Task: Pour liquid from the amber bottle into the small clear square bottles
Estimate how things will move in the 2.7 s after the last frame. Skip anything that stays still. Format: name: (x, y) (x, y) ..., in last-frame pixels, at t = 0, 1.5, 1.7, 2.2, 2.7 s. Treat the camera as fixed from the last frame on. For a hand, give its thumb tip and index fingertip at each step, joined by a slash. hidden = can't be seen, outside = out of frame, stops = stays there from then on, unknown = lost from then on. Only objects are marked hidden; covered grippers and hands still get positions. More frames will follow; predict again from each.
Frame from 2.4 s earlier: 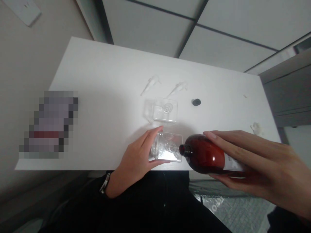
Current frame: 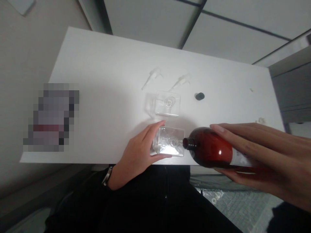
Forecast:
right hand: (225, 159)/(214, 130) (231, 160)/(214, 130) (231, 161)/(216, 130) (231, 169)/(217, 133) (230, 169)/(216, 132)

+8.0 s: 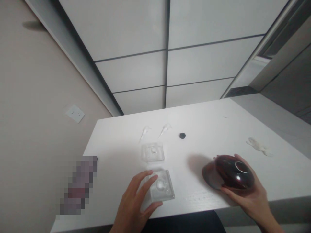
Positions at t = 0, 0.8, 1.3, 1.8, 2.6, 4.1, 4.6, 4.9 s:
amber bottle: (229, 173) (231, 174) (230, 173) (228, 173) (216, 180) (208, 179) stops
small clear square bottle: (160, 185) (134, 170) (136, 155) stops
small clear square bottle: (155, 152) (155, 152) (155, 152) (155, 152) (178, 182) (181, 181) stops
left hand: (159, 199)/(155, 178) (130, 179)/(127, 160) (131, 163)/(130, 146) (160, 165)/(160, 147) (177, 195)/(168, 167) (182, 197)/(172, 166) stops
right hand: (219, 180)/(230, 159) (221, 182)/(232, 159) (219, 182)/(229, 159) (217, 180)/(231, 159) (214, 185)/(208, 164) (218, 181)/(199, 165) (219, 182)/(198, 167) (219, 183)/(198, 168)

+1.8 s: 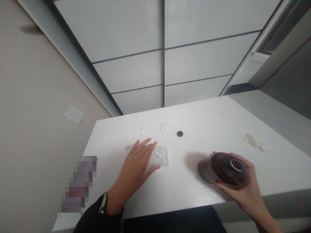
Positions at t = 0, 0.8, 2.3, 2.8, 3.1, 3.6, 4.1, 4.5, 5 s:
amber bottle: (224, 170) (211, 177) (202, 175) (202, 174) (201, 175) (201, 174) (202, 174) (203, 173) (207, 173)
small clear square bottle: (158, 156) (176, 180) (179, 179) stops
left hand: (157, 164)/(157, 146) (174, 193)/(166, 165) (180, 195)/(169, 164) stops
right hand: (214, 177)/(227, 156) (209, 182)/(202, 161) (212, 177)/(193, 162) (213, 178)/(191, 164) (214, 180)/(191, 165) (213, 179)/(190, 165) (215, 178)/(191, 166) (217, 177)/(193, 166) (224, 175)/(195, 166)

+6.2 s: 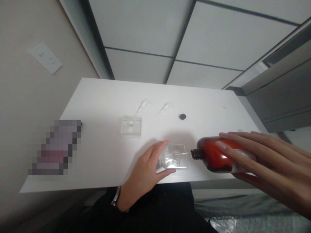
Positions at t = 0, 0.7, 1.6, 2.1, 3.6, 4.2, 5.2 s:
amber bottle: (227, 155) (229, 156) (222, 155) (220, 155) (215, 154) (211, 155) (208, 156)
left hand: (173, 169)/(168, 142) (174, 169)/(169, 142) (174, 169)/(169, 142) (174, 169)/(169, 143) (175, 170)/(170, 142) (176, 173)/(164, 136) (168, 168)/(165, 137)
right hand: (246, 162)/(221, 150) (251, 162)/(223, 149) (244, 160)/(216, 150) (241, 160)/(213, 149) (240, 157)/(206, 149) (237, 160)/(202, 151) (237, 161)/(194, 151)

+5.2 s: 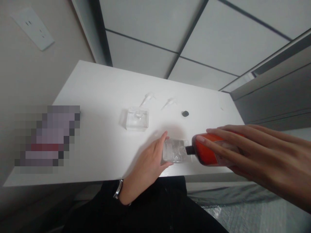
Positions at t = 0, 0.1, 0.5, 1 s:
right hand: (243, 155)/(208, 145) (243, 156)/(207, 146) (248, 166)/(202, 150) (242, 167)/(202, 148)

